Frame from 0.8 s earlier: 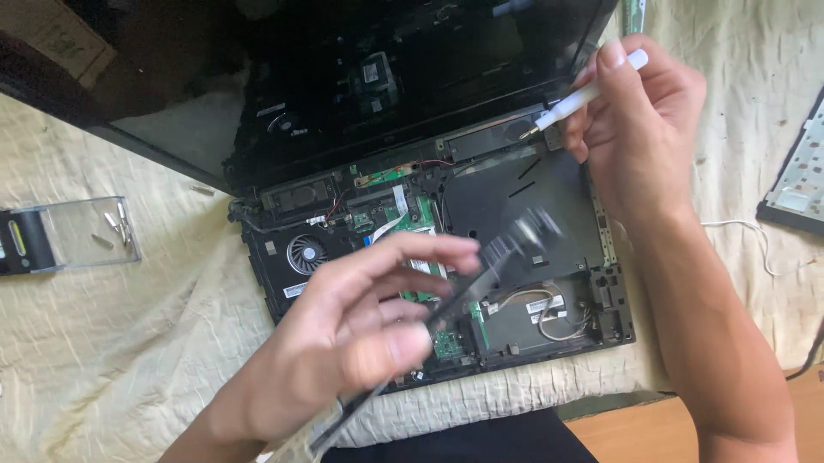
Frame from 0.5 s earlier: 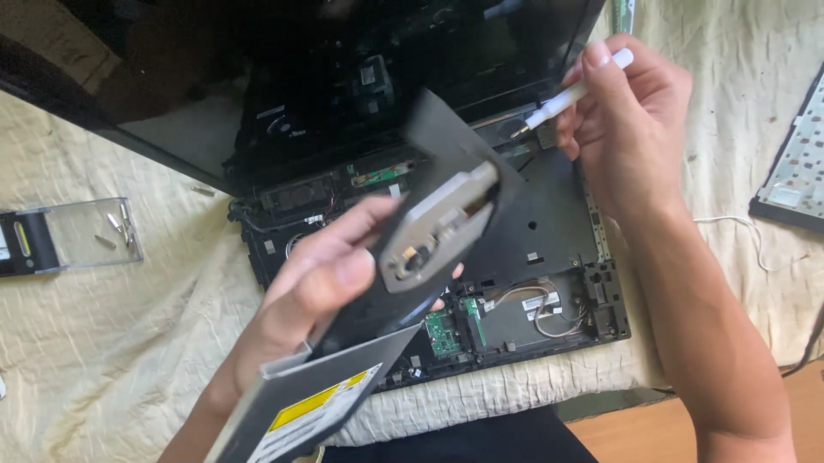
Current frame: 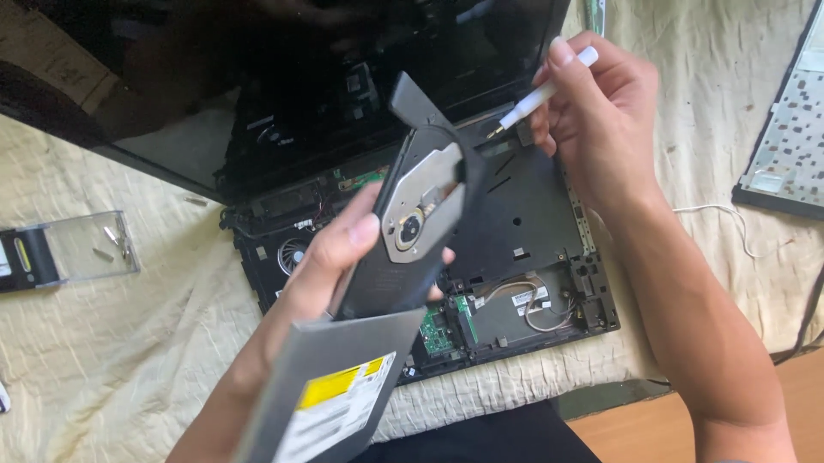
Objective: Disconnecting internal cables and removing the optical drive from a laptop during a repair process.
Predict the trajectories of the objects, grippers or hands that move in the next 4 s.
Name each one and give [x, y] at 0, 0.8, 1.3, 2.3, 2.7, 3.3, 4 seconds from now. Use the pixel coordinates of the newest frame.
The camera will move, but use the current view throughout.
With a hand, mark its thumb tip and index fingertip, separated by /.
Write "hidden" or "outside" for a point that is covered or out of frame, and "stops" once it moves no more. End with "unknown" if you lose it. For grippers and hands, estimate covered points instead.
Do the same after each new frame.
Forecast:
silver and black optical drive: [371, 306] [381, 330] [431, 289] [358, 343] [365, 398] [354, 413] [362, 454]
white screwdriver: [542, 94] [543, 95] [541, 97] [539, 104] [530, 108] [519, 112] [523, 113]
left hand: [375, 226]/[419, 168] [419, 284]/[449, 169] [492, 331]/[463, 224] [498, 377]/[474, 372] outside [386, 462]/[414, 443] outside/[516, 446]
right hand: [554, 47]/[546, 86] [549, 51]/[544, 89] [547, 53]/[545, 90] [543, 58]/[541, 97] [533, 65]/[530, 102] [517, 72]/[517, 106] [526, 72]/[524, 107]

